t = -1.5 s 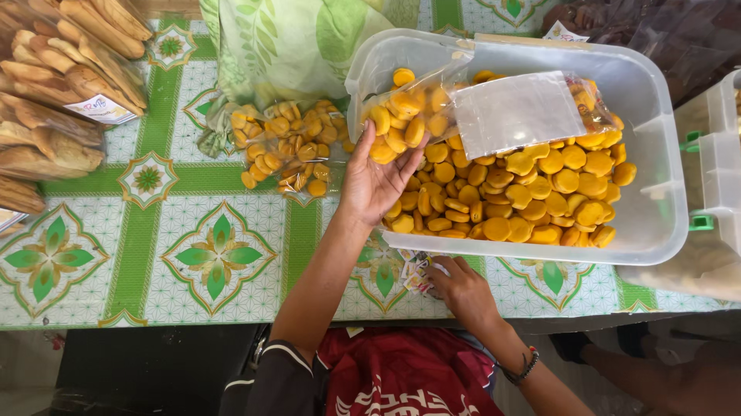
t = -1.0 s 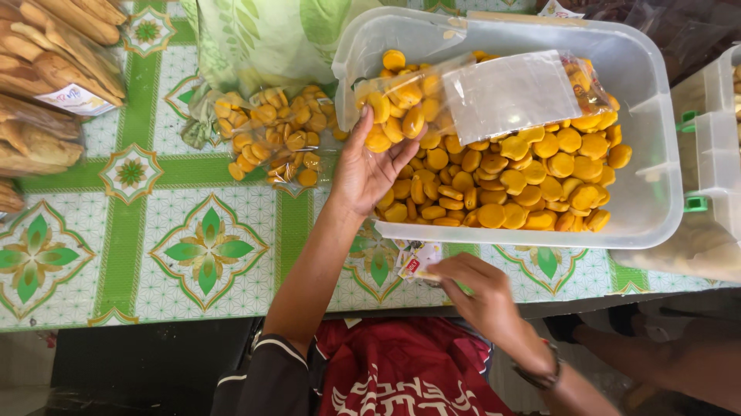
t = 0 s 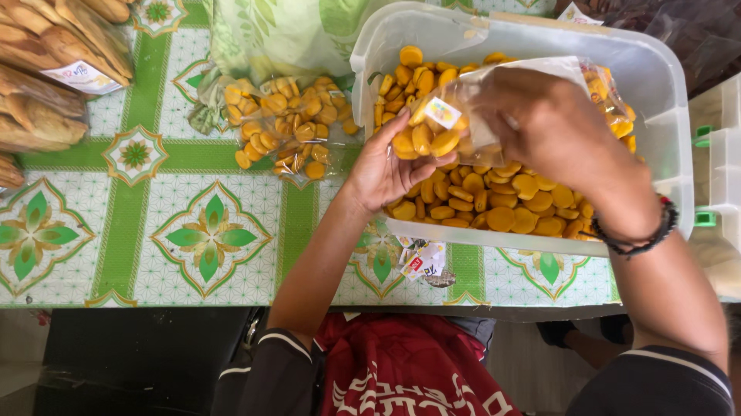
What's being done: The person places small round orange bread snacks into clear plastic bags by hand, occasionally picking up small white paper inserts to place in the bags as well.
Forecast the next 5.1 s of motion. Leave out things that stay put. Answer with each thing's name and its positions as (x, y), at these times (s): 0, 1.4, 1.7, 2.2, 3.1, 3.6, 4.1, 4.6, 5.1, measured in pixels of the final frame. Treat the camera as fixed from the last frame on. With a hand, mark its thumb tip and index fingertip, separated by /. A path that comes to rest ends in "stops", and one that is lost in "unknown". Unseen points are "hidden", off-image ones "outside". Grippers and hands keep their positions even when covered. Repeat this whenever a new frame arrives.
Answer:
clear plastic snack bag: (438, 125) (252, 90) stops
small white paper insert: (442, 112) (245, 71) stops
stack of empty plastic bags: (562, 76) (536, 96) (554, 96) (611, 77) (548, 100) stops
clear plastic snack bag: hidden hidden hidden (507, 92) (469, 127) (424, 160) (462, 51) (462, 71) (372, 81)
left hand: (400, 112)/(440, 123) (439, 64)/(452, 58) (466, 104)/(470, 102) (502, 65)/(493, 62) (485, 49)/(478, 65) (479, 51)/(477, 70) (432, 38)/outside (416, 62)/(412, 54) (313, 97)/(310, 98)
right hand: (487, 114)/(467, 101) (611, 19)/(600, 25) (597, 34)/(595, 29) (491, 117)/(513, 66) (513, 58)/(517, 79) (491, 114)/(468, 135) (501, 75)/(490, 87) (546, 36)/(510, 64) (424, 134)/(408, 105)

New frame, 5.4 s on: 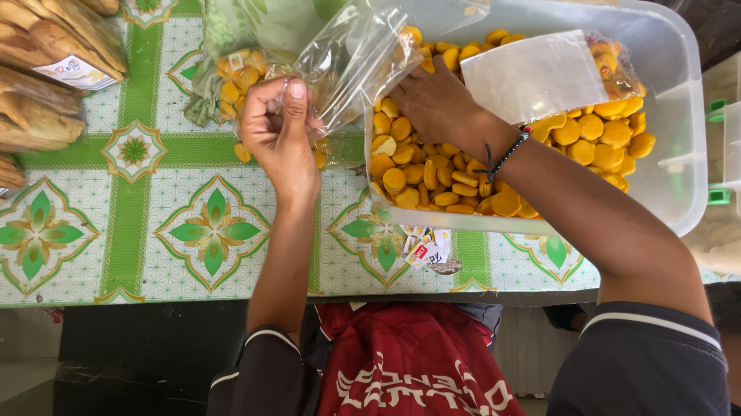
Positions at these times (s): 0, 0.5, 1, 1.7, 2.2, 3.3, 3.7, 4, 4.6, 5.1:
clear plastic snack bag: (353, 64) (349, 71) (348, 71) (360, 92) (378, 96) (466, 268) (468, 267) (468, 266) (466, 271) (458, 268)
handful of round orange snacks: hidden hidden (397, 136) (400, 135) (441, 52) (447, 93) (444, 99) (441, 101) (444, 109) (448, 107)
left hand: (296, 88)/(295, 89) (293, 97)/(292, 99) (292, 100)/(291, 103) (311, 110)/(310, 109) (328, 114)/(331, 114) (448, 256)/(447, 249) (449, 251)/(447, 247) (449, 250)/(447, 246) (447, 256)/(445, 250) (435, 255)/(432, 251)
right hand: (420, 121)/(390, 82) (419, 139)/(390, 96) (398, 145)/(392, 119) (405, 146)/(388, 118) (471, 74)/(427, 25) (443, 122)/(438, 63) (442, 132)/(439, 71) (441, 137)/(435, 75) (445, 136)/(438, 79) (448, 139)/(439, 80)

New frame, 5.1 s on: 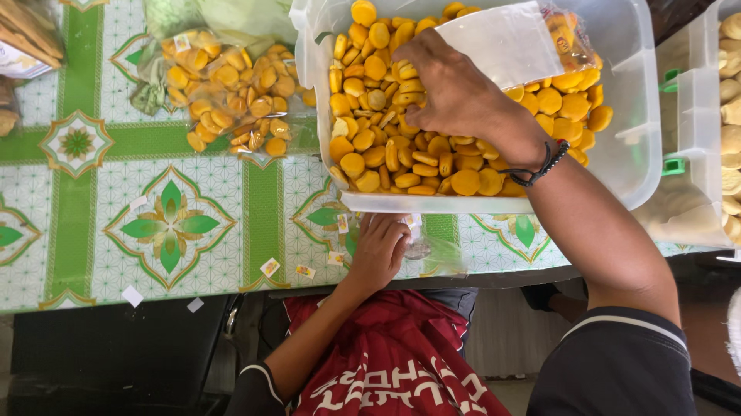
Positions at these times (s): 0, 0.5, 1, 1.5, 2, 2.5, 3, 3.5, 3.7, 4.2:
clear plastic snack bag: (431, 250) (416, 256) (291, 208) (324, 127) (348, 99) (365, 86) (381, 80) (380, 72) (387, 71) (407, 60)
handful of round orange snacks: (409, 83) (411, 86) (396, 87) (406, 94) (426, 83) (439, 62) (436, 40) (433, 43) (432, 47) (448, 32)
left hand: (407, 238)/(404, 234) (385, 236)/(386, 233) (269, 210)/(273, 204) (274, 140)/(270, 137) (286, 111)/(291, 105) (316, 90)/(314, 83) (361, 97)/(376, 84) (342, 71)/(383, 68) (362, 70)/(389, 66) (391, 75)/(412, 71)
right hand: (412, 117)/(397, 55) (412, 116)/(396, 58) (419, 109)/(385, 63) (443, 121)/(386, 61) (466, 118)/(404, 48) (475, 96)/(422, 22) (490, 28)/(416, 12) (484, 8)/(420, 29) (483, 17)/(416, 30) (500, 25)/outside

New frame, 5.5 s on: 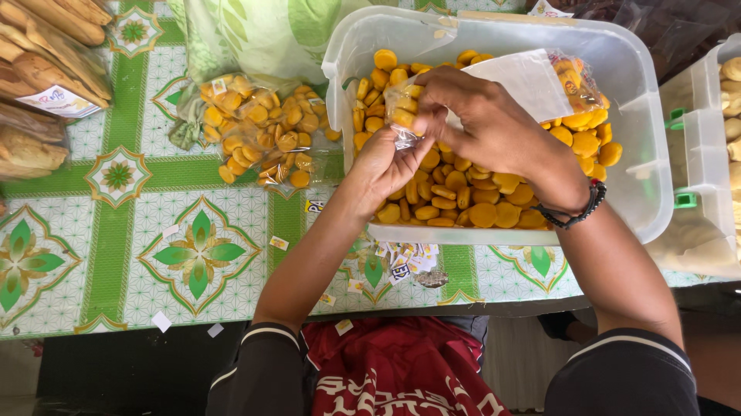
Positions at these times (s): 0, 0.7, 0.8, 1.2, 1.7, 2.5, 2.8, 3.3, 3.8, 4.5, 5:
clear plastic snack bag: (404, 110) (421, 73) (402, 72) (371, 74) (380, 79) (386, 78) (390, 79) (390, 81) (390, 81) (396, 86) (411, 94)
handful of round orange snacks: (405, 106) (410, 101) (394, 104) (364, 99) (364, 107) (366, 105) (366, 108) (368, 108) (368, 109) (371, 112) (384, 117)
handful of round orange snacks: hidden hidden hidden hidden hidden (429, 98) hidden hidden hidden (432, 29) (469, 37)
left hand: (411, 120)/(422, 111) (383, 84)/(423, 78) (374, 74)/(406, 60) (338, 62)/(379, 64) (338, 71)/(371, 79) (333, 70)/(373, 75) (335, 70)/(374, 78) (336, 70)/(372, 77) (336, 71)/(369, 79) (343, 71)/(375, 79) (361, 75)/(395, 90)
right hand: (421, 129)/(430, 111) (466, 41)/(473, 28) (466, 51)/(475, 27) (428, 115)/(412, 88) (424, 133)/(413, 102) (427, 118)/(413, 101) (405, 111)/(384, 82) (392, 124)/(376, 98) (387, 132)/(368, 105) (454, 55)/(438, 36) (481, 42)/(470, 34)

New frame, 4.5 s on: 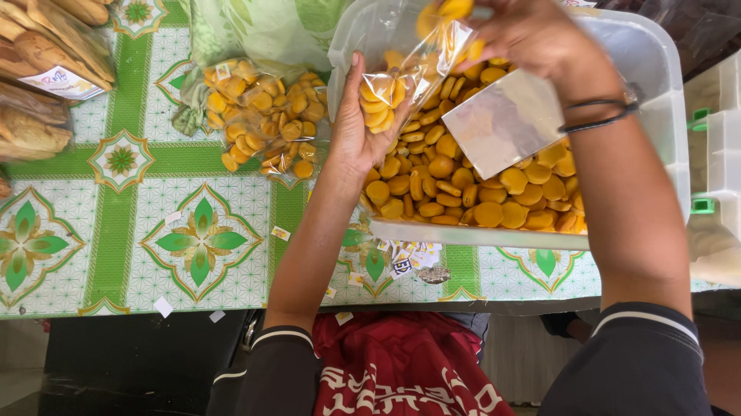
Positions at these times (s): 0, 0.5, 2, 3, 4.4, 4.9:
clear plastic snack bag: (408, 76) (424, 85) (424, 94) (391, 96) (331, 208) (313, 234)
handful of round orange snacks: (381, 103) (394, 109) (398, 118) hidden hidden hidden
handful of round orange snacks: (448, 16) (488, 26) (446, 77) (391, 81) hidden hidden
left hand: (353, 59)/(386, 68) (372, 64)/(406, 81) (385, 72)/(422, 77) (344, 74)/(402, 65) (277, 197)/(317, 183) (337, 266)/(276, 184)
right hand: (471, 45)/(455, 24) (501, 32)/(489, 22) (456, 83)/(440, 40) unknown

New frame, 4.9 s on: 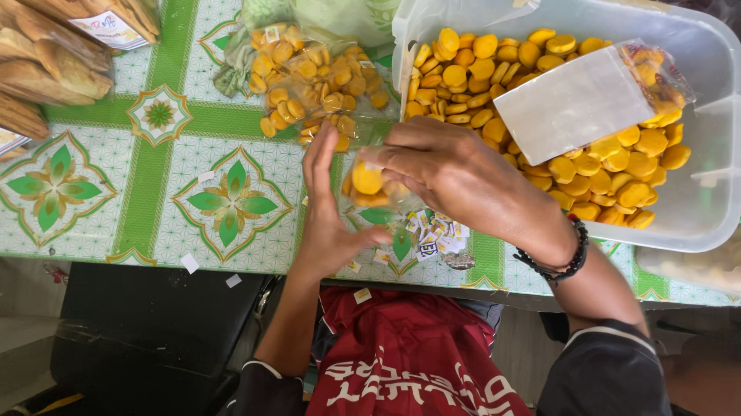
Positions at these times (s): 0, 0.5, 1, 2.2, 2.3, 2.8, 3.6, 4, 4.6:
stack of empty plastic bags: (585, 99) (585, 99) (585, 99) (653, 73) (656, 70) (707, 63) outside stops
clear plastic snack bag: (370, 181) (348, 173) (255, 134) (281, 100) stops
clear plastic snack bag: hidden hidden hidden hidden hidden hidden (583, 51) (592, 105) (600, 18)
left hand: (386, 220)/(333, 132) (335, 166)/(336, 134) (210, 114)/(228, 89) (519, 126)/(546, 108) (538, 108)/(552, 100) (697, 134)/(722, 99) outside/(586, 0) outside/(569, 11) outside
right hand: (393, 178)/(373, 157) (364, 158)/(359, 155) (380, 119)/(375, 89) (693, 15)/(697, 5) (702, 37)/(712, 19) unknown

